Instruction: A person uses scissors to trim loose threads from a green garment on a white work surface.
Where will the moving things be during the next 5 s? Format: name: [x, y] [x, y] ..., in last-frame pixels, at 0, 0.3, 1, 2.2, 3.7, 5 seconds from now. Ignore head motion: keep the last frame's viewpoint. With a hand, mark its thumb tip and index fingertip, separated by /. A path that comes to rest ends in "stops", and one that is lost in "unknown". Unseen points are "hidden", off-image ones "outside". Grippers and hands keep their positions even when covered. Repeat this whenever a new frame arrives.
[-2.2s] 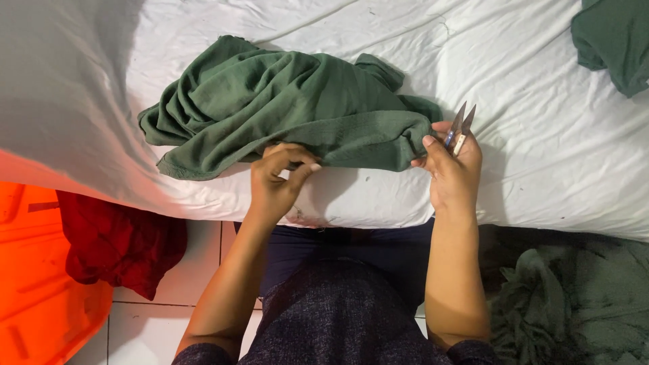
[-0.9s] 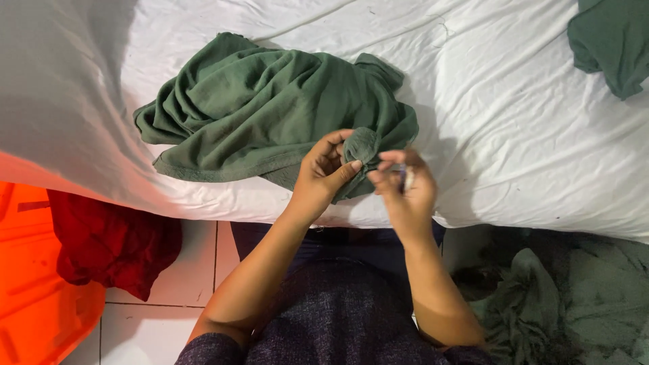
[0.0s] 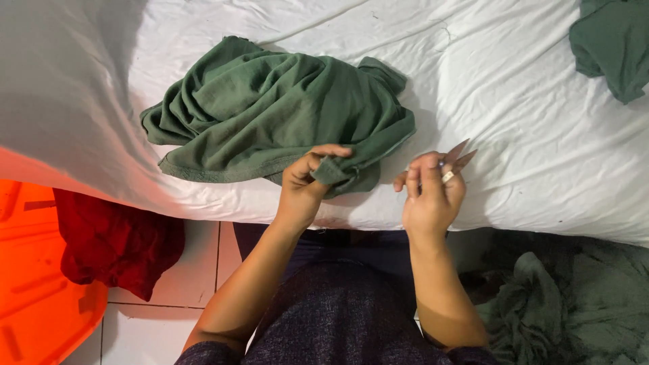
small thread snip scissors: [451, 167] [377, 181] [378, 189] [419, 165] [374, 187] [363, 198]
left hand: [342, 167]/[332, 180] [341, 180]/[323, 192] [315, 187]/[325, 186] [346, 207]/[321, 146] [342, 183]/[344, 181] [345, 186]/[349, 188]
right hand: [430, 158]/[415, 168] [348, 186]/[367, 166] [359, 177]/[359, 177] [387, 170]/[388, 163] [379, 190]/[367, 182] [358, 205]/[367, 192]

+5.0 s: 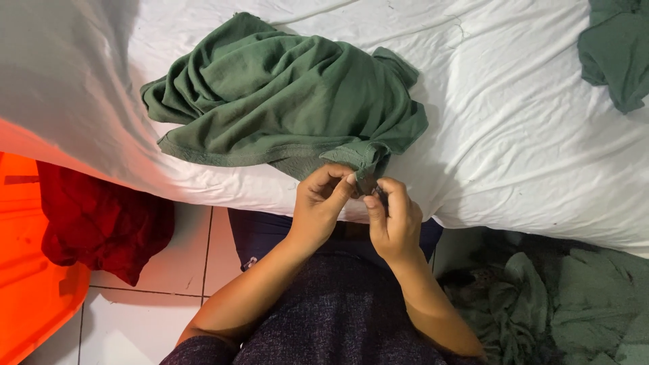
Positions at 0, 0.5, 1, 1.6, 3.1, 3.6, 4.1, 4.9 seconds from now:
green T-shirt with black hang tag: [290, 97] [291, 97] [291, 97] [292, 97] [294, 99] [291, 97] [287, 103] [325, 91]
small thread snip scissors: [373, 190] [367, 185] hidden hidden [411, 164] [383, 171] [427, 138] [481, 171]
left hand: [358, 177]/[361, 178] [356, 177]/[360, 179] [352, 174]/[358, 176] [354, 178]/[352, 169] [314, 160]/[315, 156] [347, 185]/[341, 182] [279, 145]/[286, 152] [327, 127]/[321, 106]
right hand: [369, 197]/[376, 184] [363, 195]/[373, 181] [390, 188]/[378, 185] [368, 184]/[365, 178] [393, 164]/[383, 163] [364, 173]/[369, 168] [412, 132]/[420, 134] [452, 158]/[445, 163]

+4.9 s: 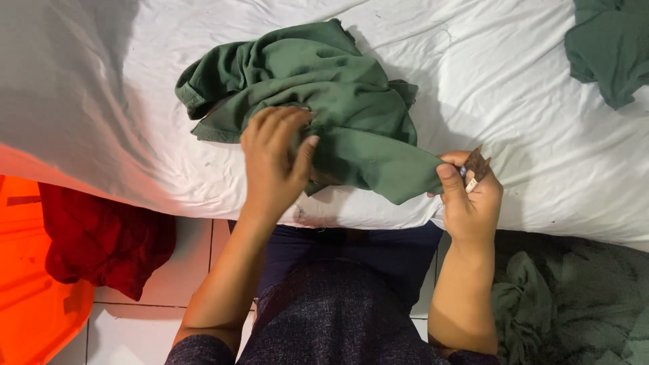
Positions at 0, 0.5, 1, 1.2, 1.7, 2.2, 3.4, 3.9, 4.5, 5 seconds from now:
green T-shirt with black hang tag: [314, 101] [322, 96] [320, 101] [322, 102] [321, 105] [325, 106] [312, 105] [366, 100] [342, 107] [346, 111]
small thread snip scissors: [473, 172] [485, 171] [477, 165] [494, 158] [516, 150] [522, 151] [405, 130] [581, 179] [428, 167] [493, 153]
left hand: [318, 136]/[311, 116] [343, 124]/[344, 127] [373, 165]/[374, 158] [353, 163]/[355, 163] [311, 187]/[293, 191] [308, 179]/[313, 180] [296, 172]/[301, 174] [339, 108]/[339, 126] [181, 109]/[186, 116] [205, 108]/[208, 105]
right hand: [443, 161]/[437, 166] [459, 163]/[454, 165] [456, 163]/[444, 174] [477, 151]/[460, 158] [502, 141]/[487, 149] [511, 140]/[495, 153] [394, 131]/[396, 121] [524, 163]/[525, 169] [422, 170]/[431, 155] [446, 157]/[468, 144]

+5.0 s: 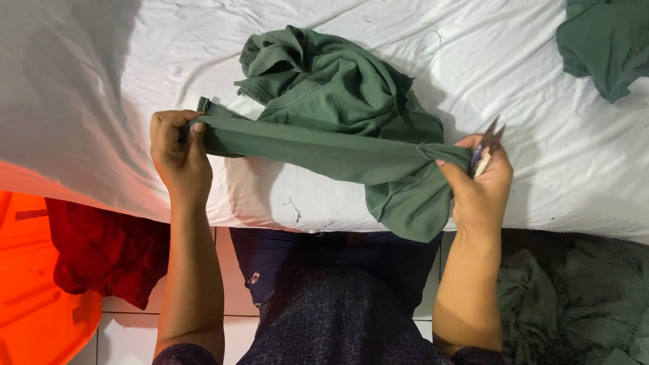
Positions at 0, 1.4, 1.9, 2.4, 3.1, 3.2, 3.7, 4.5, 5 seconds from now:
green T-shirt with black hang tag: [335, 117] [319, 122] [320, 110] [322, 116] [318, 102] stops
small thread snip scissors: [484, 152] [384, 199] [448, 129] [360, 221] [429, 153] [424, 149] [435, 157] [423, 165] [431, 136]
left hand: [197, 119]/[200, 116] [229, 127]/[251, 106] [247, 87]/[277, 81] [300, 194]/[287, 151] [303, 145]/[303, 142] [302, 137]/[301, 147] [292, 122]/[286, 146] [287, 128]/[294, 150] [281, 137]/[301, 142]
right hand: [437, 157]/[459, 145] [366, 197]/[378, 191] [428, 114]/[433, 115] [340, 227]/[356, 204] [403, 156]/[411, 149] [401, 151]/[408, 148] [403, 148]/[413, 147] [394, 160]/[409, 145] [413, 135]/[418, 135]

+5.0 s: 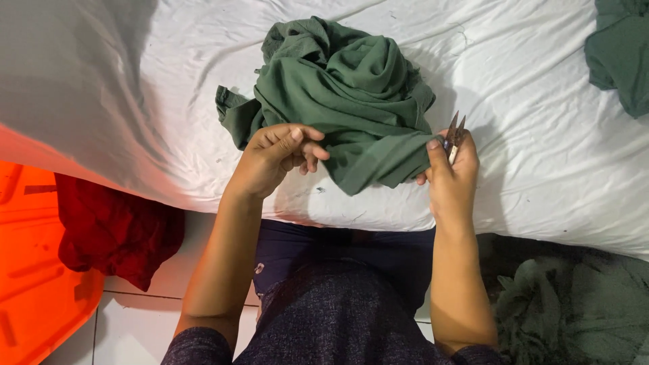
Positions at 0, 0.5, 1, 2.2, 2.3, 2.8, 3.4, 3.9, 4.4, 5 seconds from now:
small thread snip scissors: [452, 140] [425, 178] [521, 148] [396, 196] [377, 197] [387, 241] [427, 151] [497, 105] [422, 155] [444, 165]
left hand: [302, 131]/[321, 137] [339, 194]/[350, 180] [243, 152]/[247, 145] [217, 94]/[227, 64] [230, 96]/[246, 65] [240, 107]/[253, 69] [209, 105]/[228, 71] [186, 78]/[178, 67] [349, 153]/[349, 129] [325, 178]/[319, 180]
right hand: [434, 138]/[439, 138] [389, 177]/[406, 159] [489, 132]/[499, 139] [381, 188]/[374, 189] [383, 199]/[365, 191] [375, 244]/[362, 245] [416, 152]/[420, 142] [466, 89]/[473, 96] [399, 145]/[409, 133] [429, 154]/[425, 160]

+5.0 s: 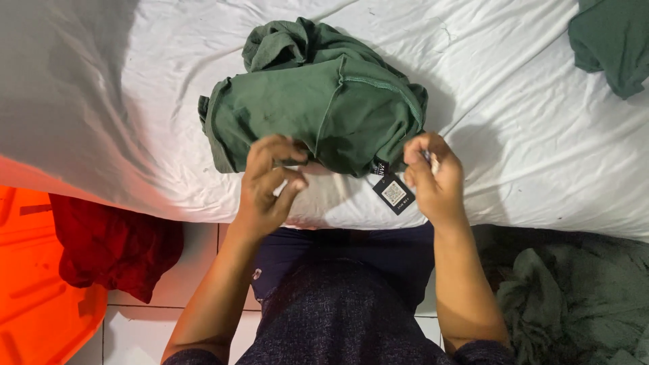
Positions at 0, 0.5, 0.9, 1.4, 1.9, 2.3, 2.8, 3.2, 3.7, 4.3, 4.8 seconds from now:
green T-shirt with black hang tag: [314, 101] [316, 102] [318, 99] [320, 101] [320, 101] [321, 99] [319, 102] [318, 100] [307, 101] [311, 114] [313, 114]
small thread snip scissors: [429, 160] [432, 161] [427, 152] [438, 170] [436, 181] [423, 142] [423, 117] [435, 105] [414, 144] [449, 130] [447, 129]
left hand: [307, 182]/[303, 183] [352, 160]/[345, 158] [343, 193]/[337, 197] [349, 185]/[346, 176] [354, 160]/[352, 163] [345, 267]/[325, 263] [385, 189]/[361, 141] [364, 158]/[363, 142] [352, 142]/[348, 127] [350, 161]/[340, 133] [367, 172]/[352, 140]
right hand: [413, 150]/[409, 156] [410, 158]/[412, 156] [403, 146]/[414, 142] [420, 169]/[412, 174] [413, 180]/[413, 177] [390, 136]/[421, 129] [392, 119]/[414, 117] [400, 106]/[416, 106] [394, 137]/[399, 131] [426, 130]/[419, 132] [426, 127]/[419, 129]

